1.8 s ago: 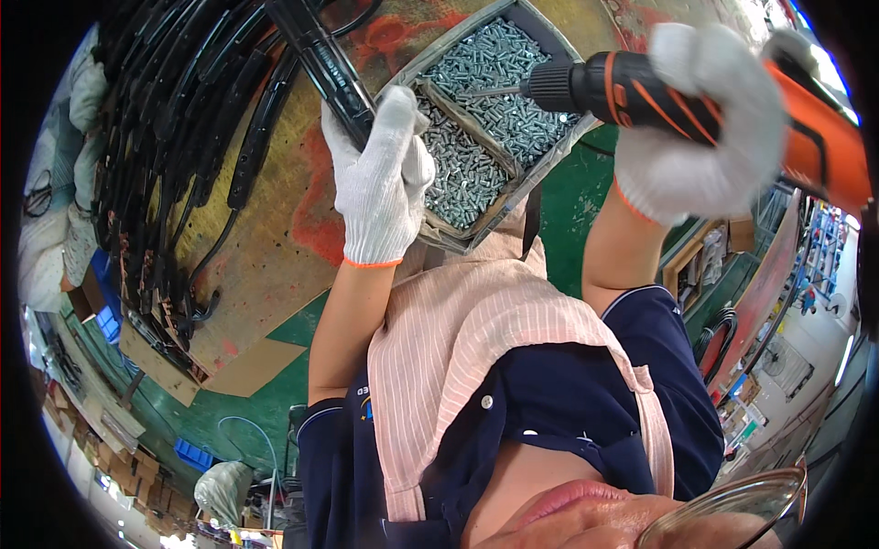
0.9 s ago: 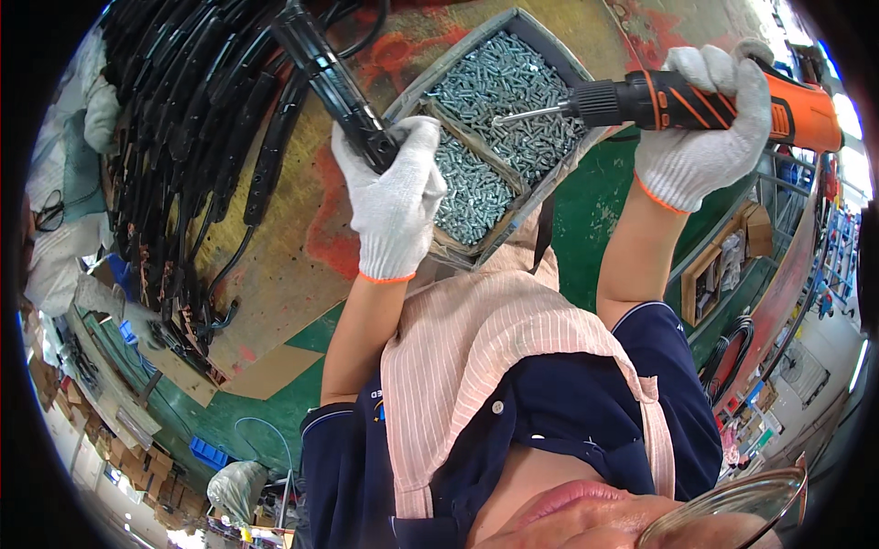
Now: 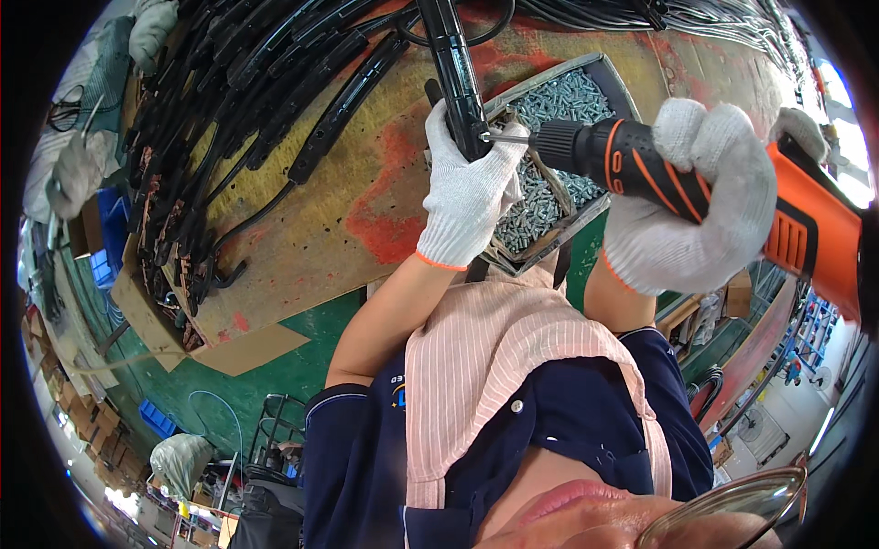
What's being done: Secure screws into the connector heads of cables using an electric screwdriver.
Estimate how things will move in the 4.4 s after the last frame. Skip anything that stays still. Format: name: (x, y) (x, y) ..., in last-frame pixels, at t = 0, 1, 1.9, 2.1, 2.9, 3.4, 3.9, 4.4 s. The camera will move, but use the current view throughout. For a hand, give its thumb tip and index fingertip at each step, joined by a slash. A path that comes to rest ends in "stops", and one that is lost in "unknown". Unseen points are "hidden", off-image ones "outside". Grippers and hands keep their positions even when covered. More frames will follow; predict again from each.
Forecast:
orange and black electric screwdriver: (728, 195) (786, 256) (581, 72) (592, 73) (592, 64) stops
black clamp connector head with cable: (456, 75) (337, 52) hidden hidden hidden hidden hidden hidden
black clamp connector head with cable: (341, 110) (341, 110) (341, 110) (341, 110) (260, 253) (283, 278) (294, 156) (481, 171)
left hand: (513, 139)/(467, 105) (425, 99)/(399, 84) (537, 61)/(538, 29) (314, 211)/(302, 201) (220, 342)/(196, 332) (252, 350)/(221, 338) (218, 264)/(315, 210) (438, 140)/(424, 99)
right hand: (742, 162)/(718, 178) (822, 278)/(843, 257) (563, 92)/(611, 36) (584, 84)/(622, 38) (300, 215)/(269, 186) (308, 248)/(263, 250) (357, 260)/(306, 208) (595, 1)/outside

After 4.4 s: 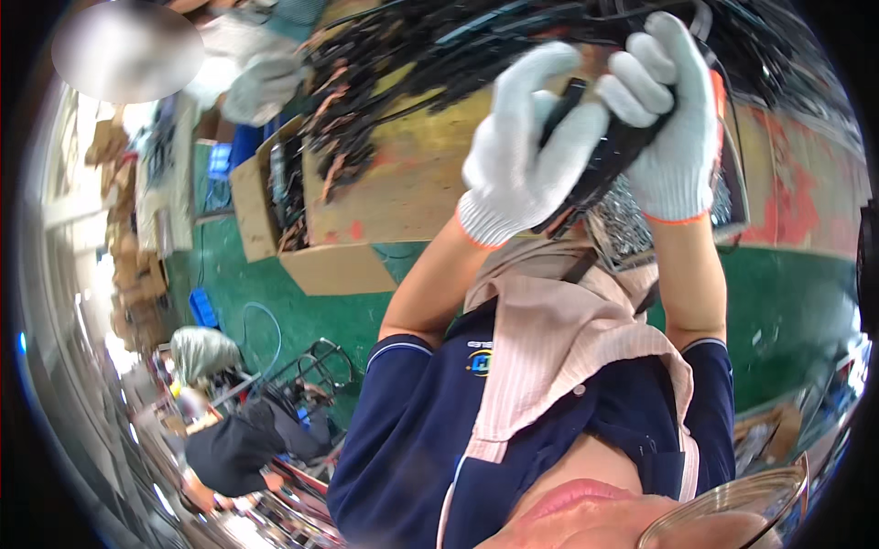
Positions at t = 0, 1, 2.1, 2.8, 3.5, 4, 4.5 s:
orange and black electric screwdriver: (716, 124) (716, 124) (774, 241) (774, 248) (767, 207) (747, 187) (809, 211)
black clamp connector head with cable: (611, 151) (579, 126) (585, 99) (586, 113) (599, 119) (600, 115) (579, 101)
left hand: (588, 119)/(587, 83) (623, 169)/(577, 91) (630, 125)/(613, 122) (591, 108)/(622, 150) (559, 101)/(610, 124) (572, 105)/(622, 158) (579, 111)/(615, 127)
right hand: (682, 44)/(667, 26) (594, 27)/outside (791, 241)/(802, 214) (802, 242)/(798, 247) (800, 197)/(795, 202) (748, 184)/(786, 172) (836, 214)/(829, 216)

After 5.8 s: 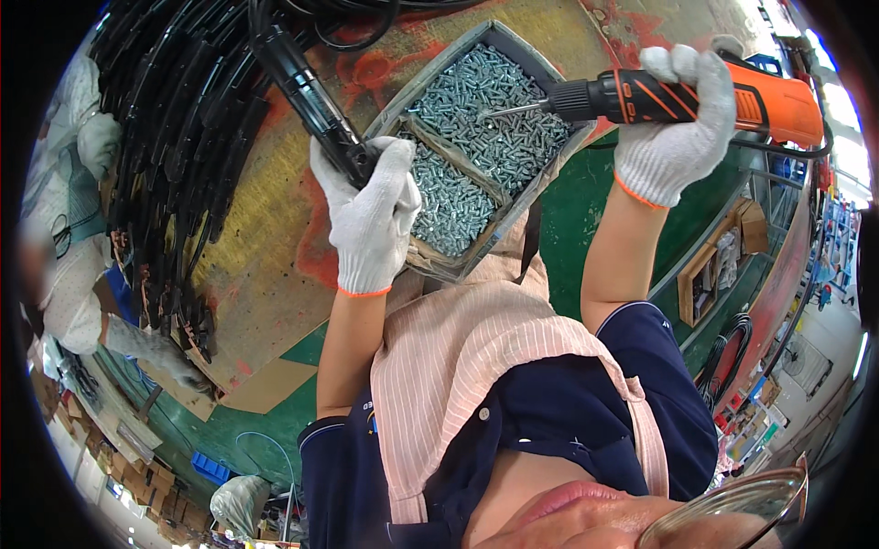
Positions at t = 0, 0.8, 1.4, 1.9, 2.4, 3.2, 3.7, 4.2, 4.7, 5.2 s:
orange and black electric screwdriver: (694, 102) (599, 50) (591, 57) (573, 51) (560, 56) (633, 94) (625, 94) (617, 71) (702, 165) (694, 165)
black clamp connector head with cable: (313, 104) (329, 101) (336, 96) (334, 98) (335, 96) (340, 91) (352, 93) (344, 90) (69, 156) outside
left hand: (404, 151)/(350, 122) (409, 149)/(386, 133) (414, 154)/(370, 116) (403, 150)/(376, 117) (403, 145)/(379, 119) (416, 146)/(373, 116) (422, 146)/(376, 118) (415, 146)/(372, 117) (148, 82)/(136, 73) outside
right hand: (710, 68)/(710, 59) (634, 5)/outside (620, 15)/(615, 4) (593, 2)/(590, 1) (570, 11)/(567, 27) (623, 41)/(612, 73) (484, 38)/outside (455, 32)/outside (745, 154)/(759, 137) (734, 160)/(754, 151)

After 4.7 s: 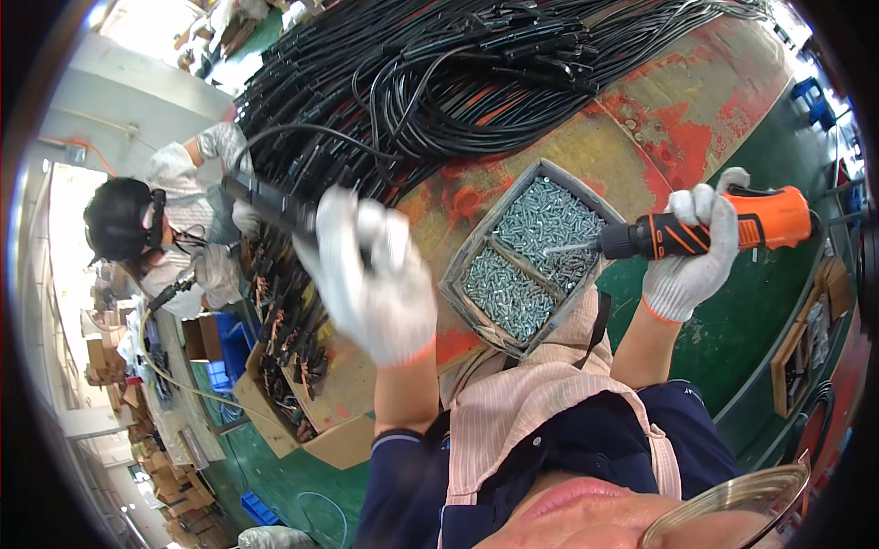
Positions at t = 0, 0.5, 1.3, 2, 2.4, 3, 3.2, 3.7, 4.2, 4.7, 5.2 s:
orange and black electric screwdriver: (707, 231) (708, 234) (500, 207) (519, 196) stops
black clamp connector head with cable: (286, 213) (533, 29) hidden hidden hidden hidden hidden hidden hidden hidden hidden
black clamp connector head with cable: (366, 260) (366, 260) (366, 260) (356, 263) (346, 376) (364, 276) (400, 265) (392, 287) (398, 273) (404, 267) (406, 256)
left hand: (340, 198)/(324, 187) (543, 68)/(517, 22) (341, 366)/(335, 368) (285, 413)/(271, 409) (325, 406)/(322, 396) (354, 330)/(361, 318) (392, 326)/(390, 312) (344, 287)/(299, 269) (344, 264)/(310, 243) (339, 262)/(309, 236) (427, 311)/(379, 321)
right hand: (718, 203)/(737, 180) (721, 213)/(756, 196) (455, 217)/(422, 191) (387, 231)/(357, 218) (336, 374)/(321, 377) (343, 257)/(331, 230) (312, 190)/(319, 215) (310, 200)/(329, 222) (309, 177)/(323, 190) (326, 171)/(337, 184) (359, 144)/(366, 158)

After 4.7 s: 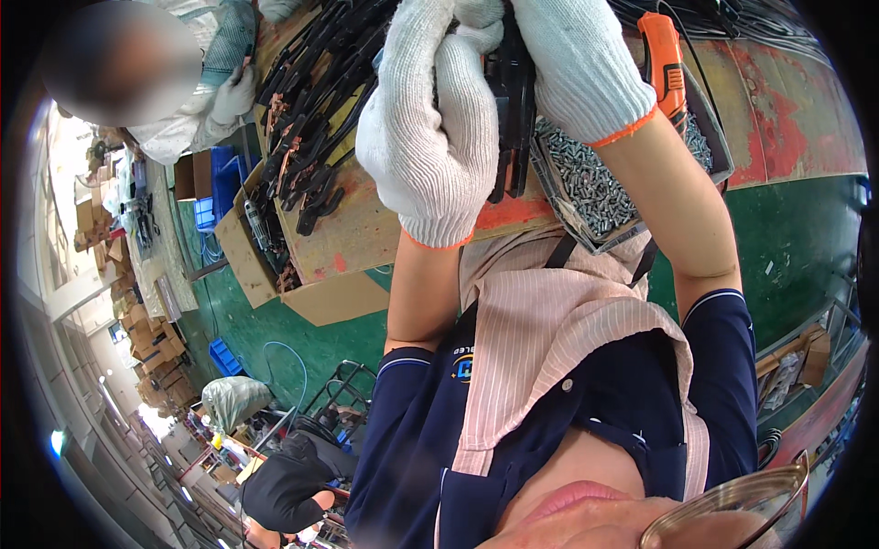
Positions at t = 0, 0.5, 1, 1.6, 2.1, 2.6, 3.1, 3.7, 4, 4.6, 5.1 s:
orange and black electric screwdriver: (666, 77) (666, 77) (666, 77) (666, 77) (698, 129) (769, 197) (762, 219) (767, 213) (768, 189) (760, 172) (762, 175)
black clamp connector head with cable: (512, 96) (513, 85) (516, 94) (461, 83) (513, 67) (528, 73) (534, 75) (529, 74) (537, 89) (528, 87) (535, 83)
left hand: (451, 46)/outside (521, 162)/(457, 155) (514, 163)/(467, 159) (528, 126)/(493, 88) (544, 93)/(554, 108) (579, 88)/(567, 105) (592, 97)/(564, 90) (560, 85)/(581, 122) (504, 97)/(585, 138) (498, 99)/(583, 134) (501, 98)/(584, 131)
right hand: outside outside outside (584, 32)/outside (703, 87)/(714, 68) (818, 187)/(807, 177) (777, 191)/(808, 183) (800, 187)/(821, 187) (804, 169)/(814, 159) (785, 148)/(793, 138) (787, 148)/(802, 139)

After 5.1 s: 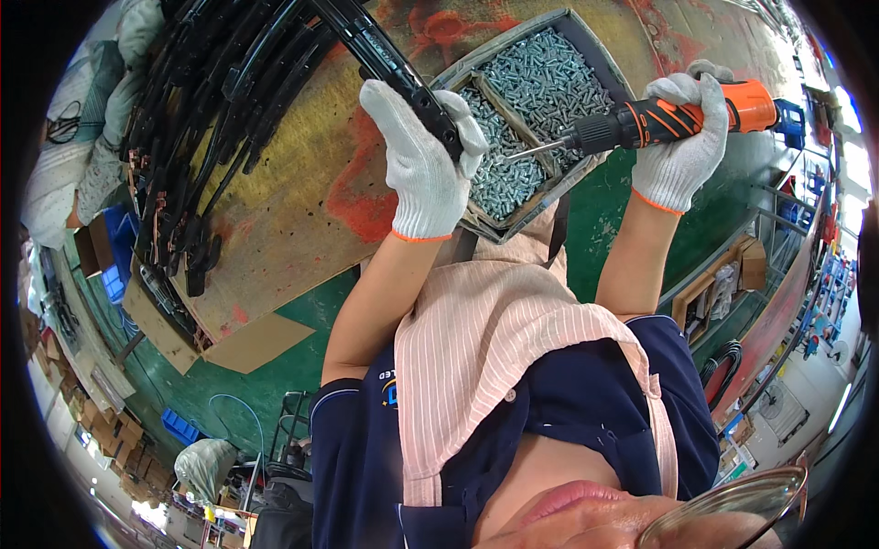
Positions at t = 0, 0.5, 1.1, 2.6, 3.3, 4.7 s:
orange and black electric screwdriver: (676, 117) (665, 104) (661, 110) (714, 104) (715, 101) (646, 57)
black clamp connector head with cable: (390, 69) (387, 72) (383, 71) (362, 51) (363, 52) (379, 53)
left hand: (351, 96)/(458, 109) (355, 96)/(429, 79) (353, 95)/(451, 100) (439, 82)/(406, 69) (437, 85)/(407, 65) (467, 90)/(418, 69)
right hand: (705, 86)/(720, 74) (706, 70)/(701, 60) (710, 77)/(720, 65) (707, 68)/(726, 69) (703, 59)/(741, 61) (686, 20)/(691, 8)

